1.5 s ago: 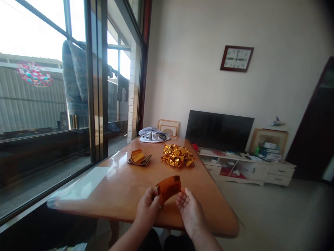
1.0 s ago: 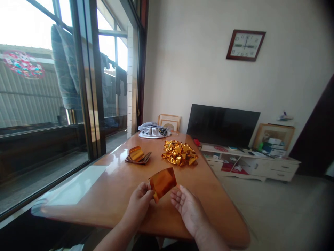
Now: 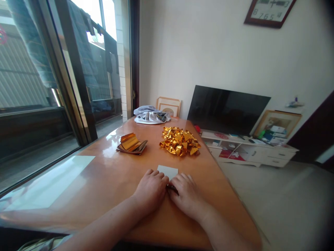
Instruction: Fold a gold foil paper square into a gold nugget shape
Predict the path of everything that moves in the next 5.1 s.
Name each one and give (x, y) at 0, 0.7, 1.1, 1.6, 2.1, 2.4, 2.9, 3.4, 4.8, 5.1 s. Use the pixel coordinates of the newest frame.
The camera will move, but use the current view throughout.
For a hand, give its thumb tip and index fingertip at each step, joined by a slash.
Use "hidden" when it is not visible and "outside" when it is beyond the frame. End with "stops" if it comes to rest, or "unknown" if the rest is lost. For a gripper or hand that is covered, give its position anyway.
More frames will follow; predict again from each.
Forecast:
left hand: (165, 187)/(165, 189) (157, 180)/(158, 182) (157, 180)/(157, 181) (156, 181)/(157, 181) (156, 181)/(157, 181) (155, 180)/(158, 181) (162, 184)/(163, 188) (169, 196)/(174, 186) (172, 202)/(173, 186) (172, 202)/(174, 185)
right hand: (171, 189)/(171, 189) (176, 183)/(175, 185) (176, 184)/(175, 186) (175, 184)/(174, 186) (175, 184)/(174, 185) (176, 184)/(174, 186) (176, 183)/(175, 185) (177, 184)/(175, 185) (179, 194)/(176, 184) (174, 196)/(170, 184)

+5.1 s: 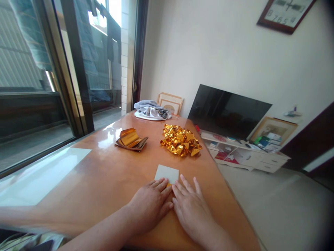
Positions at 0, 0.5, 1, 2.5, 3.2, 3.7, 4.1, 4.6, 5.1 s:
gold foil paper square: (167, 176) (167, 177) (167, 177) (173, 166) (172, 162) (172, 165) (171, 162) (171, 168) (169, 182)
left hand: (172, 205)/(175, 187) (167, 205)/(171, 188) (152, 195)/(157, 184) (170, 168)/(170, 170) (167, 162)/(166, 167) (162, 162)/(162, 166) (172, 165)/(166, 171) (170, 166)/(169, 167) (169, 169)/(170, 167)
right hand: (175, 199)/(170, 186) (174, 198)/(170, 186) (174, 199)/(170, 187) (175, 168)/(174, 172) (185, 167)/(183, 168) (180, 169)/(180, 174) (180, 170)/(180, 175) (186, 163)/(182, 161) (175, 172)/(174, 162)

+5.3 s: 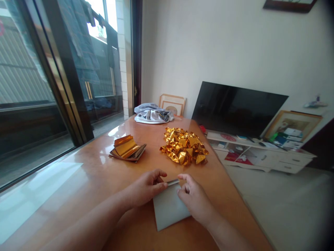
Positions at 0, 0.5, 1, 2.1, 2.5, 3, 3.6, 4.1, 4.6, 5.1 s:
gold foil paper square: (170, 205) (168, 207) (167, 207) (169, 204) (170, 195) (169, 193) (170, 193) (170, 193) (166, 193) (163, 193)
left hand: (168, 185)/(168, 177) (159, 192)/(166, 181) (157, 192)/(166, 180) (164, 209)/(167, 203) (174, 202)/(166, 205) (170, 189)/(165, 197) (164, 190)/(166, 193) (162, 190)/(166, 195) (154, 194)/(162, 192) (156, 192)/(162, 192)
right hand: (178, 190)/(177, 178) (182, 193)/(181, 180) (179, 197)/(172, 195) (184, 221)/(181, 209) (181, 208)/(180, 208) (176, 198)/(175, 204) (169, 219)/(166, 203) (168, 218)/(168, 204) (171, 213)/(170, 207) (168, 204)/(164, 195)

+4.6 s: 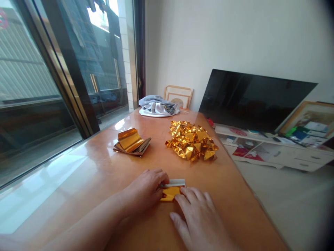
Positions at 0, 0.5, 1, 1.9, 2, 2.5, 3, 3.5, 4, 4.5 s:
gold foil paper square: (171, 190) (168, 190) (168, 190) (171, 190) (172, 189) (171, 190) (173, 196) (174, 195) (174, 184) (175, 183)
left hand: (159, 191)/(167, 189) (161, 189)/(167, 189) (158, 183)/(165, 184) (163, 189)/(166, 188) (163, 189)/(166, 188) (161, 187)/(163, 184) (161, 188)/(163, 189) (165, 188)/(166, 189) (170, 180)/(166, 179) (170, 180)/(167, 178)
right hand: (177, 211)/(176, 205) (174, 203)/(169, 193) (166, 217)/(164, 195) (186, 190)/(180, 186) (189, 186)/(184, 182) (181, 190)/(181, 185) (183, 193)/(180, 185) (183, 193)/(185, 195) (186, 188)/(187, 191) (187, 183)/(189, 189)

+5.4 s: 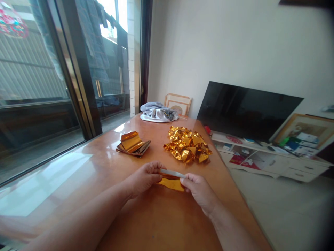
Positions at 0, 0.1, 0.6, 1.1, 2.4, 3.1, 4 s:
gold foil paper square: (171, 181) (171, 181) (171, 185) (174, 187) stops
left hand: (165, 181)/(166, 174) (164, 182)/(166, 175) (160, 183)/(165, 177) (172, 188)/(171, 192) (177, 205)/(177, 199) (183, 218)/(177, 191) (181, 209)/(179, 192)
right hand: (181, 179)/(184, 187) (181, 179)/(185, 188) (181, 182)/(186, 190) (181, 184)/(183, 192) (182, 184)/(186, 192) (182, 184)/(186, 192) (189, 183)/(188, 184)

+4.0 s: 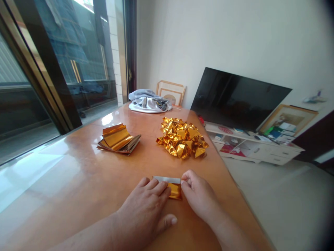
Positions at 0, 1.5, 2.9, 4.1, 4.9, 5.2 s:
left hand: (178, 218)/(175, 195) (173, 220)/(175, 193) (150, 193)/(169, 193) (155, 195)/(166, 197) (159, 189)/(166, 194) (157, 189)/(164, 192)
right hand: (185, 182)/(184, 184) (189, 216)/(184, 207) (170, 211)/(161, 207) (180, 210)/(178, 215) (182, 186)/(179, 189) (175, 192)/(169, 193)

